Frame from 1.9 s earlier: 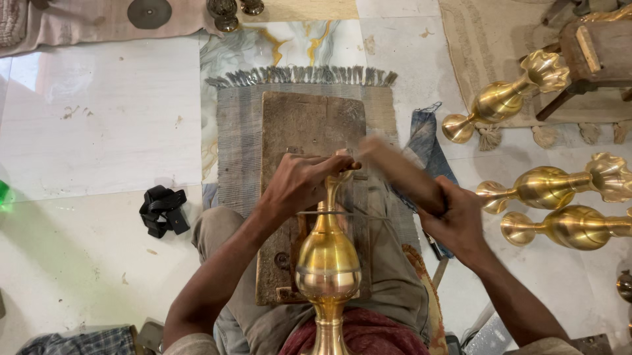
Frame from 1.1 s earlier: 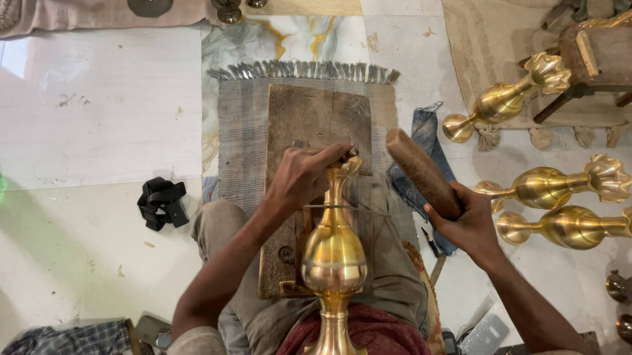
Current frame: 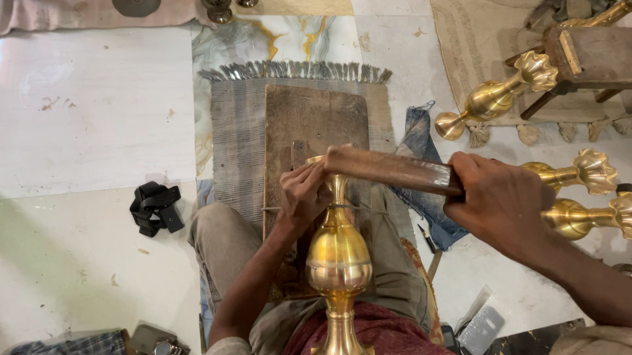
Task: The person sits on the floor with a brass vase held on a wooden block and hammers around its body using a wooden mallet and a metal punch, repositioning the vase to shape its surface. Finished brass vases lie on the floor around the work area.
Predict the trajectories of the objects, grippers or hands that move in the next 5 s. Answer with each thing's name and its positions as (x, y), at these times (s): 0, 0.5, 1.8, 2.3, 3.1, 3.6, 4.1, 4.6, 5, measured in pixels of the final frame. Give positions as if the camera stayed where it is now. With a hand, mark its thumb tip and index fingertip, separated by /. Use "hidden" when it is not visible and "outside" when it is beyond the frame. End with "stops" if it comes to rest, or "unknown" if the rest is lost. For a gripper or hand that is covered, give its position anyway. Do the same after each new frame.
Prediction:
brass vase: (339, 260) (340, 263) (349, 264) (350, 266) (335, 254) (311, 251) (309, 259) stops
wooden mallet stick: (410, 174) (422, 171) (421, 167) (419, 166) (373, 214) (367, 225) (381, 227) (401, 199) (419, 191)
metal punch: hidden hidden hidden hidden (293, 228) (292, 185) (340, 155) (347, 164) (347, 163)
left hand: (328, 162)/(338, 157) (327, 167)/(344, 150) (321, 168)/(335, 165) (320, 184)/(329, 170) (302, 233)/(293, 222) (305, 201)/(304, 182) (333, 162)/(342, 150) (330, 158)/(351, 155) (330, 159)/(346, 155)
right hand: (455, 192)/(461, 181) (460, 182)/(459, 169) (458, 184)/(462, 167) (461, 177)/(467, 158) (361, 264)/(371, 240) (342, 251)/(353, 239) (363, 252)/(374, 244) (380, 219)/(386, 213) (392, 210)/(398, 204)

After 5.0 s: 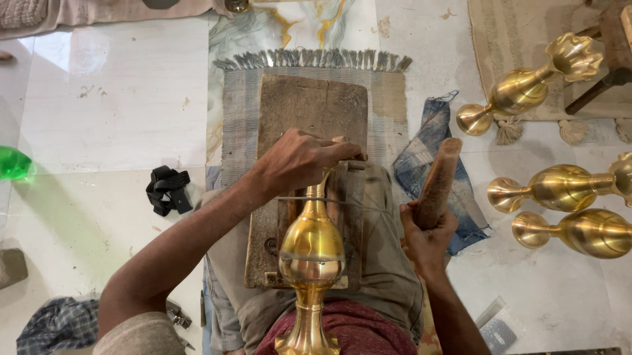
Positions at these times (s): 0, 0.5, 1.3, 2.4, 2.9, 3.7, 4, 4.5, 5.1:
brass vase: (312, 252) (317, 253) (323, 252) (328, 251) (332, 251) (341, 254) (343, 254) stops
wooden mallet stick: (434, 189) (408, 199) (412, 170) (424, 164) (426, 167) (436, 165) (440, 157) (456, 147) (423, 154)
metal punch: (355, 156) (356, 169) (349, 148) (355, 149) hidden hidden (348, 155) (355, 151) (316, 157)
left hand: (337, 151)/(355, 147) (339, 170)/(355, 161) (345, 152)/(357, 140) (337, 145)/(354, 141) (331, 154)/(341, 140) (336, 151)/(354, 142) (331, 154)/(348, 146) (337, 151)/(354, 143) (327, 160)/(342, 153)
right hand: (404, 207)/(410, 201) (418, 216)/(427, 203) (428, 195)/(436, 185) (450, 192)/(457, 175) (459, 180)/(459, 165) (474, 182)/(479, 167) (472, 181)/(482, 167) (468, 180)/(483, 167) (471, 172)/(482, 156)

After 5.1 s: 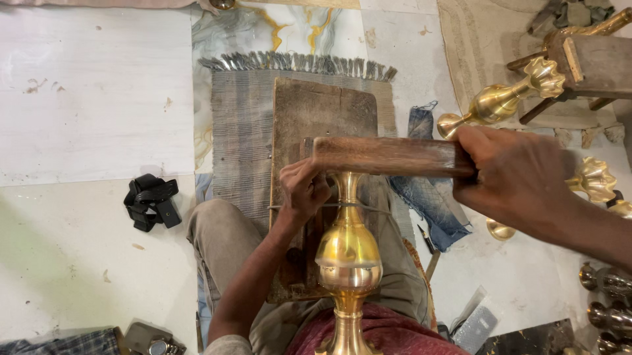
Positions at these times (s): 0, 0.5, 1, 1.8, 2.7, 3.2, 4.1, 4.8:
brass vase: (349, 259) (344, 255) (327, 251) (307, 257) (305, 259) (313, 259) (316, 259) (322, 258)
wooden mallet stick: (420, 159) (363, 180) (365, 213) (356, 230) (380, 198) (395, 208) (388, 189) (418, 184)
metal punch: (309, 162) (277, 166) (284, 220) (346, 155) (341, 167) (344, 172) (353, 162) (354, 155)
left hand: (321, 165)/(337, 158) (295, 174)/(285, 160) (298, 237)/(289, 216) (326, 150)/(348, 147) (321, 162)/(340, 153) (324, 172)/(341, 162) (337, 154)/(342, 154) (340, 156)/(355, 147)
right hand: (464, 175)/(474, 160) (379, 214)/(387, 201) (345, 248)/(353, 232) (341, 255)/(352, 244) (360, 213)/(368, 205) (377, 214)/(385, 210) (390, 211)/(398, 200) (394, 211)/(401, 209)

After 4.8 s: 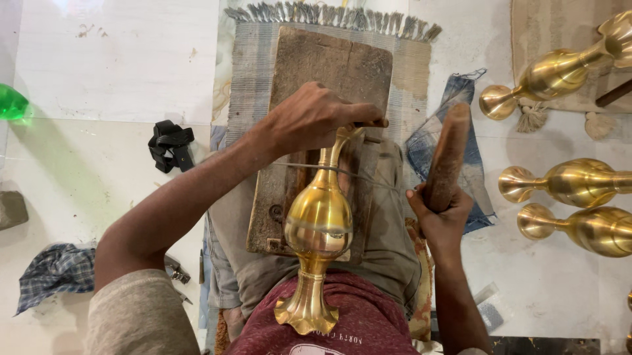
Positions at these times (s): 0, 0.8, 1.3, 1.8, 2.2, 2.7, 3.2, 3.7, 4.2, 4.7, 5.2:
brass vase: (318, 224) (327, 225) (336, 225) (344, 228) (349, 228) (354, 232) (357, 231) (361, 234) (362, 235) stops
wooden mallet stick: (446, 164) (423, 162) (454, 152) (444, 151) (480, 136) (458, 146) (467, 138) (459, 133) (465, 134) (467, 126) (448, 125)
left hand: (358, 124)/(376, 115) (353, 134)/(365, 125) (366, 119)/(378, 116) (350, 130)/(370, 119) (362, 128)/(379, 116) (357, 128)/(370, 114) (356, 119)/(368, 111) (349, 125)/(360, 124) (347, 134)/(357, 121) (340, 132)/(359, 122) (343, 142)/(351, 141)
right hand: (414, 189)/(422, 189) (449, 191)/(462, 180) (459, 180)/(471, 175) (486, 171)/(490, 159) (469, 171)/(485, 162) (499, 167)/(505, 150) (494, 167)/(508, 149) (502, 159)/(515, 137) (508, 162)/(530, 138) (504, 147)/(518, 130) (481, 142)/(493, 121)

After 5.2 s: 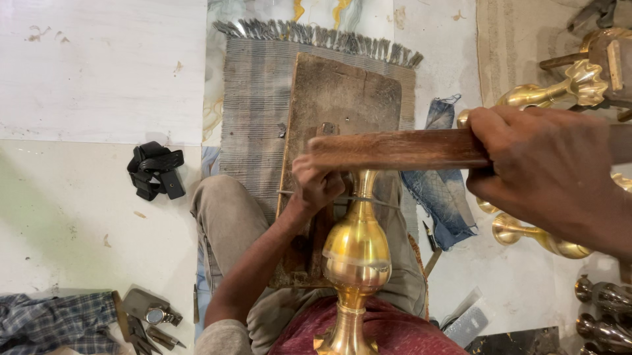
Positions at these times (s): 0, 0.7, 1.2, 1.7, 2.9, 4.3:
brass vase: (357, 255) (344, 245) (314, 242) (296, 242) (293, 246) (296, 248)
wooden mallet stick: (444, 149) (393, 212) (387, 213) (383, 214) (390, 198) (407, 179)
metal punch: hidden (303, 215) (317, 139) (362, 141) (362, 165) (352, 149)
left hand: (340, 161)/(347, 160) (321, 225)/(309, 211) (329, 162)/(329, 137) (344, 143)/(368, 133) (339, 149)/(364, 156) (336, 146)/(350, 143)
right hand: (475, 165)/(486, 147) (371, 255)/(379, 238) (359, 242)/(368, 230) (351, 234)/(361, 229) (381, 216)/(389, 213) (400, 206)/(409, 193)

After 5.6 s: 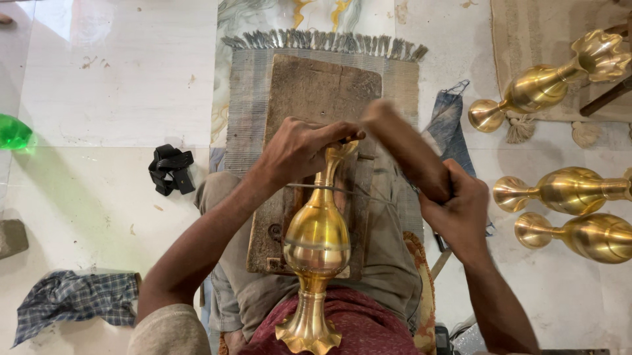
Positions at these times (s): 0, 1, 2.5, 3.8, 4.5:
brass vase: (317, 243) (329, 241) (338, 235) (273, 219) (323, 113)
wooden mallet stick: (415, 156) (412, 163) (410, 218) (400, 176) (378, 159)
metal punch: (355, 135) (339, 130) (273, 230) hidden hidden
left hand: (344, 143)/(357, 130) (340, 137)/(340, 122) (277, 236)/(277, 231) (278, 271)/(268, 272) (376, 44)/(373, 54)
right hand: (422, 189)/(430, 176) (421, 197)/(426, 181) (385, 240)/(391, 229) (355, 199)/(368, 189) (329, 176)/(341, 167)

